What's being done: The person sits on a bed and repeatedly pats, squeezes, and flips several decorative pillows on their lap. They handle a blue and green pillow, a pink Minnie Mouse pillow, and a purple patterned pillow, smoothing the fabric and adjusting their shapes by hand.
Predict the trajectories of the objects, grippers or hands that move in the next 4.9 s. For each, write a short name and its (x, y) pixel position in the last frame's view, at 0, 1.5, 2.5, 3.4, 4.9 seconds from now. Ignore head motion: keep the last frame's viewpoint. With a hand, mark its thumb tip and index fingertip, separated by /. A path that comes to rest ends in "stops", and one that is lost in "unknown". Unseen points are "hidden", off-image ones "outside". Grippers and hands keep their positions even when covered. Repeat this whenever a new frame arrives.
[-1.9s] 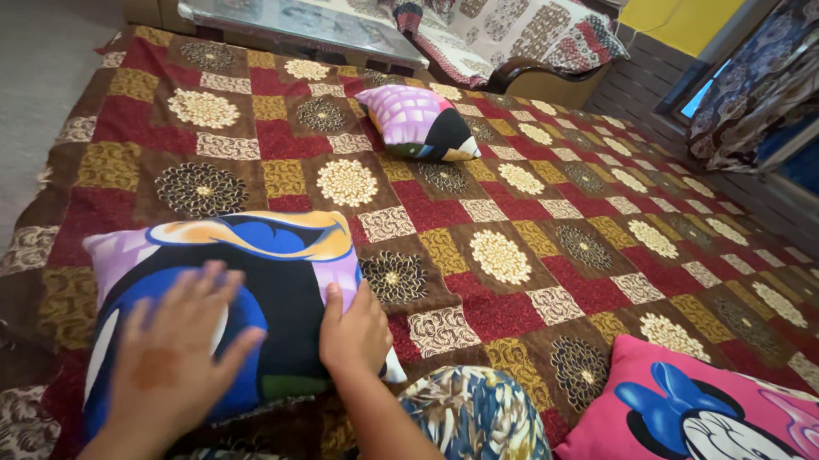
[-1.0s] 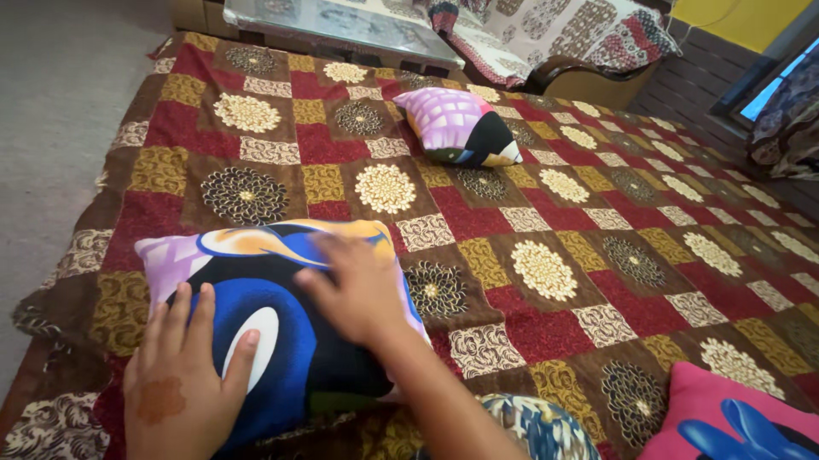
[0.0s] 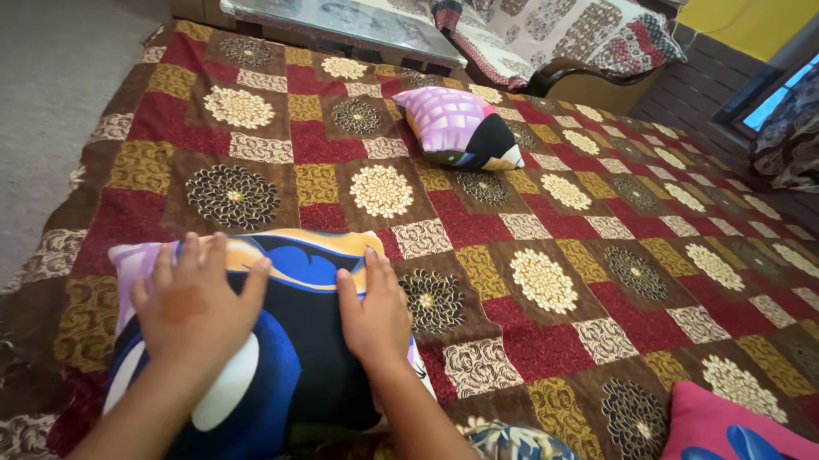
blue, green and yellow Mickey pillow: (262, 342) (222, 307) (207, 438) (211, 423) (232, 378)
left hand: (266, 265)/(220, 233) (80, 234)/(86, 292) (218, 396)/(202, 338) (200, 395)/(127, 338) (292, 327)/(255, 279)
right hand: (341, 275)/(373, 249) (469, 234)/(430, 279) (310, 347)/(358, 310) (324, 351)/(380, 325) (349, 310)/(384, 291)

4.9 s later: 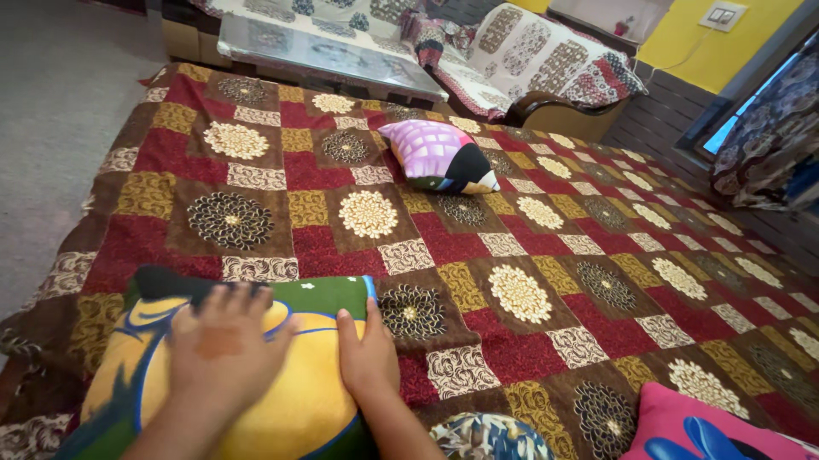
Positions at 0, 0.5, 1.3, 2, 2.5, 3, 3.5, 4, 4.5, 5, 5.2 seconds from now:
blue, green and yellow Mickey pillow: (237, 373) (242, 371) (239, 367) (247, 344) (311, 247) (376, 214) (418, 249) (430, 247) (635, 308) hidden hidden
left hand: (292, 326)/(258, 285) (227, 320)/(175, 297) (233, 314)/(181, 290) (184, 291)/(146, 322) (259, 193)/(223, 205) (343, 177)/(310, 154) (425, 243)/(396, 201) (402, 207)/(373, 184) (364, 192)/(343, 160) (349, 225)/(344, 189) (349, 219)/(352, 172)
right hand: (342, 312)/(373, 298) (322, 308)/(350, 272) (320, 291)/(350, 278) (327, 309)/(359, 289) (388, 225)/(395, 214) (447, 189)/(440, 193) (472, 222)/(482, 211) (459, 191)/(468, 189) (381, 205)/(394, 183) (370, 227)/(381, 183) (372, 228)/(375, 176)

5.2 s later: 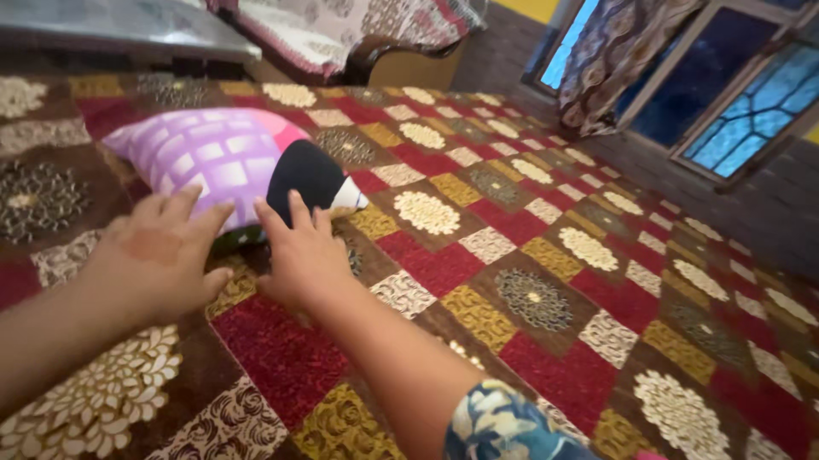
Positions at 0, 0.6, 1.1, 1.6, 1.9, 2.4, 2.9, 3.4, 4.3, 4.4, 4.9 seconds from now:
purple and pink patterned pillow: (230, 166) (269, 139) (295, 149) (323, 201) (319, 241) (288, 299) outside hidden hidden hidden hidden
left hand: (221, 281)/(218, 202) (245, 222)/(237, 187) (261, 251)/(248, 228) (276, 298)/(273, 292) (268, 348)/(268, 335) (242, 396)/(238, 379) (14, 446)/(56, 375) outside outside outside unknown
right hand: (263, 289)/(258, 204) (261, 222)/(258, 189) (283, 246)/(280, 232) (306, 290)/(305, 279) (300, 338)/(303, 326) (265, 401)/(265, 376) outside/(85, 413) (161, 454)/(285, 347) outside unknown

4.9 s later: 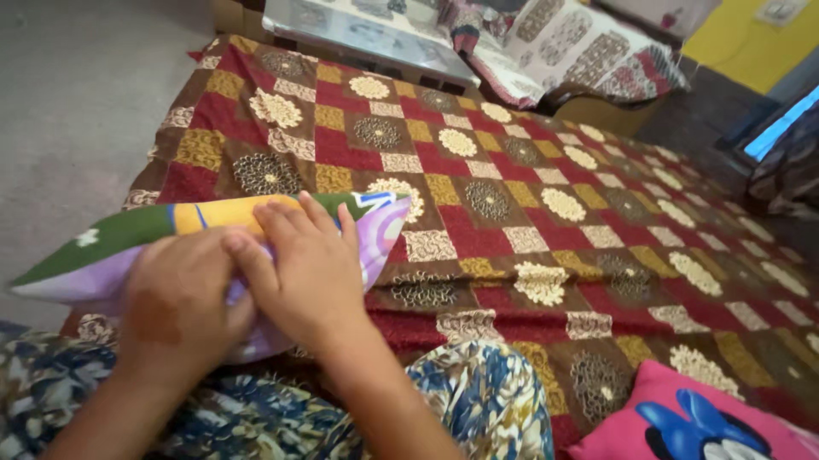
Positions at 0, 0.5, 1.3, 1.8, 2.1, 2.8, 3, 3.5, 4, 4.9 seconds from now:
purple and pink patterned pillow: (237, 271) (216, 275) (217, 284) (209, 292) (235, 313) (278, 316) (277, 316) (262, 319) (250, 310) (262, 312)
left hand: (259, 261)/(254, 242) (260, 297)/(245, 222) (253, 278)/(234, 223) (310, 236)/(317, 206) (340, 274)/(325, 241) (235, 256)/(225, 216) (250, 256)/(235, 222) (248, 270)/(240, 219) (266, 265)/(238, 222) (255, 278)/(223, 222)
right hand: (235, 239)/(262, 208) (121, 315)/(199, 208) (281, 238)/(316, 215) (331, 217)/(354, 236) (338, 262)/(363, 274) (209, 263)/(236, 209) (277, 269)/(313, 220) (339, 263)/(364, 231) (335, 272)/(345, 237) (291, 266)/(315, 228)

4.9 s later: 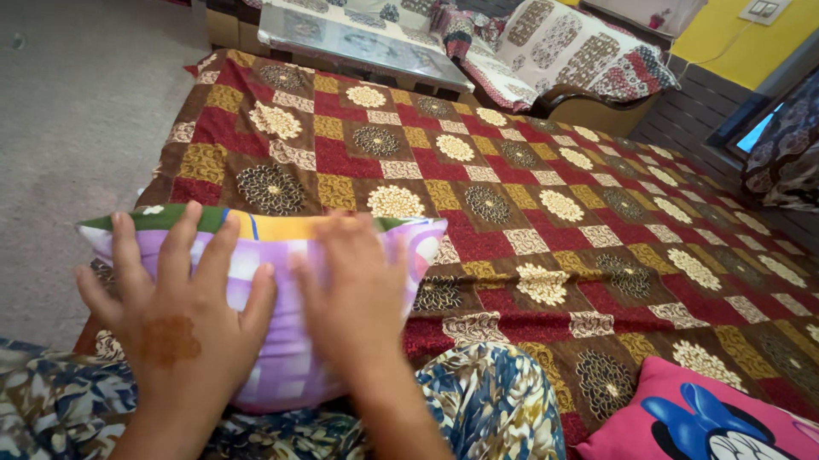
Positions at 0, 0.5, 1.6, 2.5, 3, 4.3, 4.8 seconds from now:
left hand: (264, 275)/(231, 223) (253, 266)/(238, 215) (271, 263)/(240, 231) (247, 279)/(234, 242) (279, 266)/(250, 228) (261, 262)/(223, 224) (261, 267)/(223, 228)
right hand: (298, 263)/(319, 226) (321, 268)/(348, 235) (317, 266)/(346, 223) (224, 268)/(237, 233) (325, 248)/(363, 220) (318, 258)/(354, 211) (310, 238)/(314, 222)

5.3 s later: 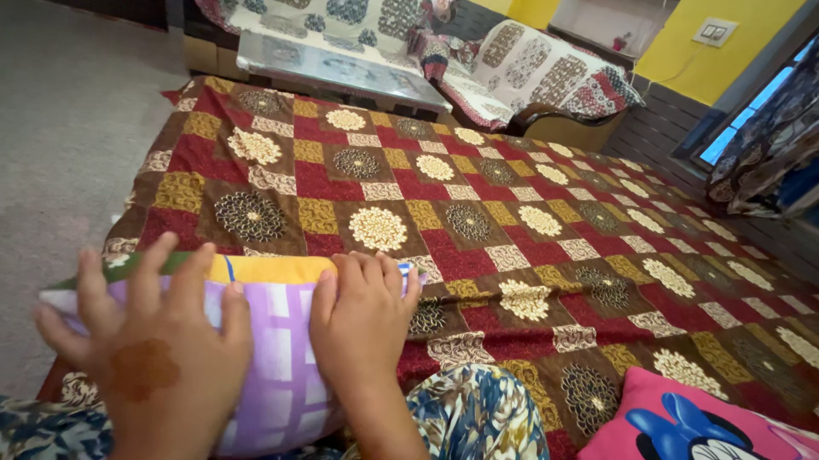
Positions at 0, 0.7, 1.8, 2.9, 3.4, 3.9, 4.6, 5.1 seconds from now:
purple and pink patterned pillow: (243, 351) (254, 342) (245, 339) (283, 354) (291, 365) (272, 369) (266, 374) (274, 361)
left hand: (229, 294)/(201, 256) (247, 284)/(214, 249) (240, 283)/(205, 260) (295, 310)/(270, 264) (314, 343)/(301, 293) (377, 354)/(348, 287) (281, 319)/(280, 287) (289, 313)/(286, 290)
right hand: (328, 274)/(338, 258) (329, 284)/(340, 264) (407, 285)/(391, 278) (287, 319)/(315, 270) (379, 271)/(435, 240) (336, 307)/(344, 281) (310, 305)/(318, 297) (320, 297)/(349, 271)

